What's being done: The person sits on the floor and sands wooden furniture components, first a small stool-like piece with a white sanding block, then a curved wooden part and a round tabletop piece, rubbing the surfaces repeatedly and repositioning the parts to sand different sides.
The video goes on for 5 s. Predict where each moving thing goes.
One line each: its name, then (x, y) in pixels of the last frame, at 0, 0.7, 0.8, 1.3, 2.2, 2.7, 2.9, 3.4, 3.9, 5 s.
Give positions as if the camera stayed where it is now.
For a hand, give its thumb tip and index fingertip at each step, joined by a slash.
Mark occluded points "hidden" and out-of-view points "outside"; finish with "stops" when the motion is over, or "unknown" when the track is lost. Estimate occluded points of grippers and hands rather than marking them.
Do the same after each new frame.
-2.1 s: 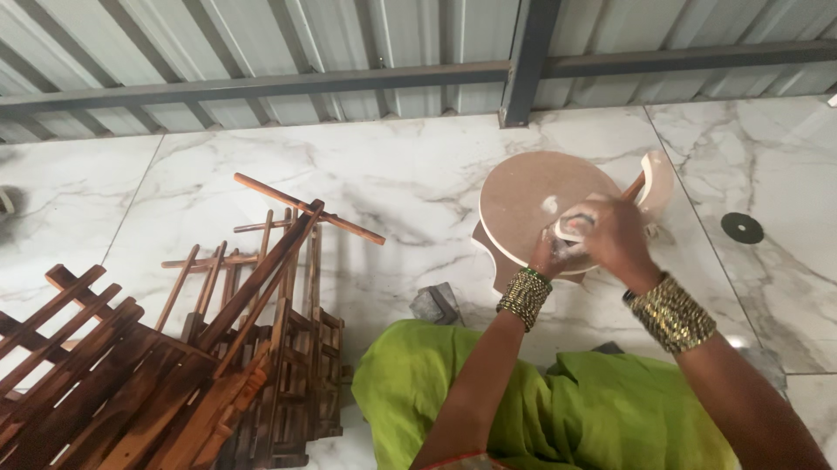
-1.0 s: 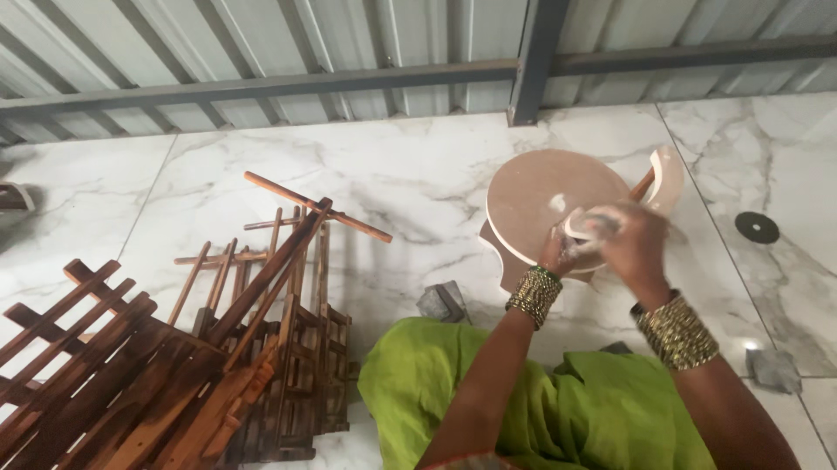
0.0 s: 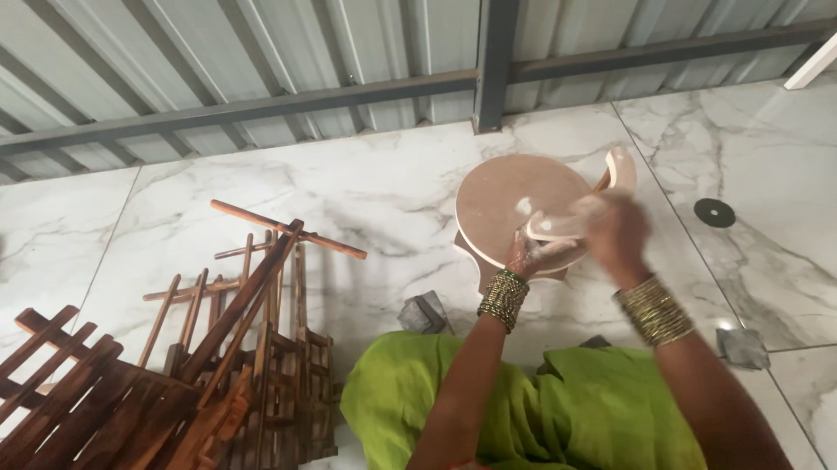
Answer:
small round wooden stool with curved backrest: (535, 218) (535, 217) (534, 217) (533, 217) (535, 218) (534, 217) (534, 217) (537, 218) (541, 219) (547, 233)
folded grey sandpaper piece: (590, 209) (550, 221) (574, 214) (532, 225) (633, 164) (634, 171) (630, 206) (582, 236) (611, 222) (512, 205)
left hand: (546, 207)/(565, 205) (564, 228)/(563, 207) (559, 219)/(562, 205) (569, 236)/(560, 212) (567, 247)/(550, 223) (561, 254)/(547, 230) (559, 259)/(546, 236) (508, 216)/(493, 186) (569, 220)/(537, 185) (561, 244)/(554, 248)
right hand: (584, 212)/(576, 208) (547, 218)/(547, 215) (552, 215)/(552, 211) (541, 221)/(541, 215) (618, 165)/(622, 160) (620, 171)/(627, 164) (617, 198)/(622, 192) (571, 239)/(566, 221) (599, 224)/(593, 217) (505, 208)/(495, 198)

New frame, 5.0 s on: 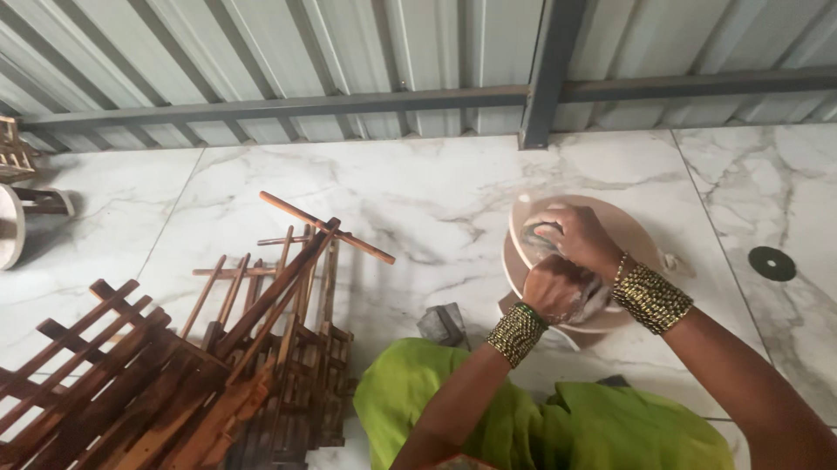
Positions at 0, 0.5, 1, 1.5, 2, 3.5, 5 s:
small round wooden stool with curved backrest: (579, 265) (578, 265) (587, 272) stops
folded grey sandpaper piece: (545, 234) (578, 167) (627, 291) (568, 287) (575, 279) (593, 198) (569, 252)
left hand: (594, 277)/(586, 280) (595, 250)/(564, 203) (540, 208)/(513, 181) (563, 181)/(568, 170) (559, 180)/(566, 171) (562, 186)/(573, 169) (558, 180)/(565, 171)
right hand: (538, 236)/(529, 224) (560, 169)/(562, 154) (614, 290)/(602, 282) (573, 295)/(567, 279) (563, 284)/(555, 272) (592, 181)/(606, 170) (553, 247)/(554, 236)

